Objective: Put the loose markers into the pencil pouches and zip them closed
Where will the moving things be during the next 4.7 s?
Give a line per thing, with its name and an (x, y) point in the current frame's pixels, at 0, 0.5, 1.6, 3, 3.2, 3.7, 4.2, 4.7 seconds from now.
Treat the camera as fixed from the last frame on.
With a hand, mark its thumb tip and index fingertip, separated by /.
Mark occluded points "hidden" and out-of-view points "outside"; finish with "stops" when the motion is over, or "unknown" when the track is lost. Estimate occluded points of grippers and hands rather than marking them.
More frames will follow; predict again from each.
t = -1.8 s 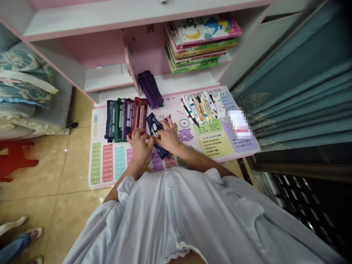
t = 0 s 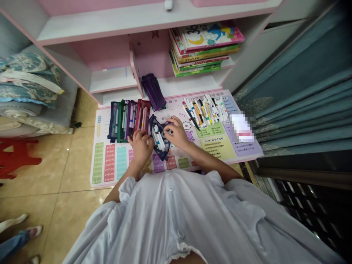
navy mesh pencil pouch: (158, 137) (161, 143) (157, 145) stops
white marker with teal markings: (160, 136) (161, 144) hidden hidden hidden hidden hidden hidden
left hand: (150, 138)/(151, 139) (149, 141)/(152, 140) (177, 143)/(174, 141) (170, 141)/(171, 142) (170, 141)/(170, 142) (167, 141)/(168, 142) (165, 141)/(165, 142) (162, 141)/(163, 143)
right hand: (165, 131)/(164, 131) (167, 123)/(162, 125) (177, 140)/(178, 142) (178, 141)/(177, 140) stops

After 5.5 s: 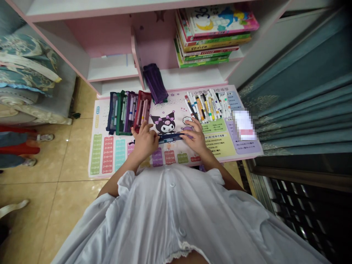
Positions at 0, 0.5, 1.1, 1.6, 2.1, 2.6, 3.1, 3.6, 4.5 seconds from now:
left hand: (157, 136)/(157, 139) (155, 137)/(154, 141) (152, 138)/(151, 141) (150, 138)/(150, 141) (148, 138)/(148, 141) (145, 138)/(145, 141) (142, 137)/(142, 141) (139, 137)/(140, 142) (133, 138)/(132, 143)

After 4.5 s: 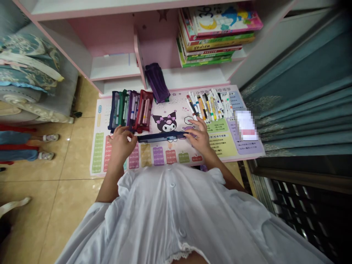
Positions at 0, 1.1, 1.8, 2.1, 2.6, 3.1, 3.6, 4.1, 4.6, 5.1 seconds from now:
navy mesh pencil pouch: (162, 137) (133, 109) (130, 110) stops
purple mesh pencil pouch: (157, 83) (157, 83) (157, 83) (157, 83) (156, 82) (165, 86) (172, 114) (172, 127) (169, 133) (168, 134)
left hand: (134, 137)/(134, 142) (123, 117)/(123, 121) (122, 112)/(122, 115) (123, 111)/(121, 112) (130, 117)/(127, 113) (135, 118)/(130, 113) (144, 122)/(137, 114) (153, 132)/(150, 121) (150, 136)/(150, 135) (155, 136)/(154, 131)
right hand: (185, 133)/(184, 133) (182, 129)/(182, 125) (179, 127)/(179, 124) (167, 109)/(164, 100) (161, 99)/(156, 100) (175, 95)/(170, 93) (197, 119)/(192, 118) (195, 129)/(194, 128) (186, 133)/(185, 130) (187, 132)/(185, 129)

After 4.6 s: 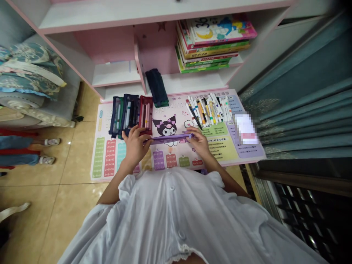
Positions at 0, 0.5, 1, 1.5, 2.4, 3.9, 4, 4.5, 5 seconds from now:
purple mesh pencil pouch: (169, 138) (168, 138) (160, 139) (160, 137) (157, 141) (158, 139) (158, 139) (160, 141) (162, 139)
left hand: (150, 140)/(150, 140) (155, 141)/(154, 136) (185, 139)/(183, 135) (183, 137)/(184, 137) (178, 138)/(178, 140) (172, 138)/(172, 141) (171, 138)/(171, 141) (167, 139)/(167, 141) (162, 138)/(162, 141)

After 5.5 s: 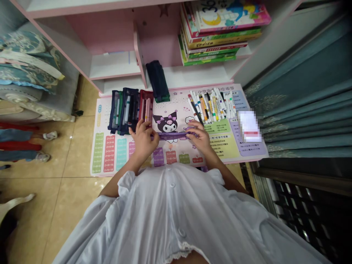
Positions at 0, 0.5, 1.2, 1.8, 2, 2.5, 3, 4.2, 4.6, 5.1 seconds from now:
purple mesh pencil pouch: (163, 136) (164, 136) (164, 136) (164, 136) (164, 136) (167, 133) (166, 132) (164, 127) stops
black marker with reddish cap: (196, 109) (196, 109) (196, 109) (196, 109) (196, 109) (196, 109) (196, 109) (193, 106) (171, 129) (166, 126)
left hand: (155, 134)/(155, 138) (148, 133)/(149, 137) (142, 134)/(142, 138) (136, 134)/(137, 138) (134, 134)/(135, 137) (151, 134)/(150, 130) (157, 134)/(156, 139) (161, 131)/(160, 136) stops
right hand: (187, 134)/(185, 133) (188, 133)/(187, 132) (188, 133)/(186, 132) (188, 132)/(186, 132) (187, 133)/(186, 132) (187, 129)/(185, 129) (181, 119)/(179, 114) (197, 114)/(197, 113) (169, 126)/(171, 129) (168, 122)/(169, 124)

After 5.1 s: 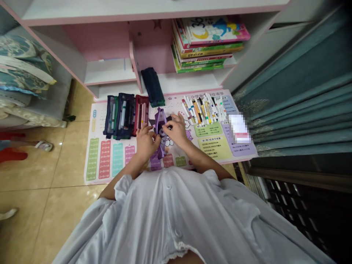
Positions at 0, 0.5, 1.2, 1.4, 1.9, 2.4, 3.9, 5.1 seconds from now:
white marker: hidden (186, 109) (177, 115) (165, 121) (160, 124) hidden hidden hidden
white marker with pink cap: hidden hidden (182, 108) (178, 108) (173, 110) (168, 112) hidden hidden
white marker: hidden hidden hidden hidden hidden hidden (183, 106) (159, 127)
right hand: (163, 126)/(164, 128) (188, 120)/(188, 117) (177, 123)/(178, 126) (167, 130)/(169, 133) (159, 127)/(162, 130) (169, 117)/(171, 116) (181, 112)/(183, 112) (161, 133)/(164, 137)

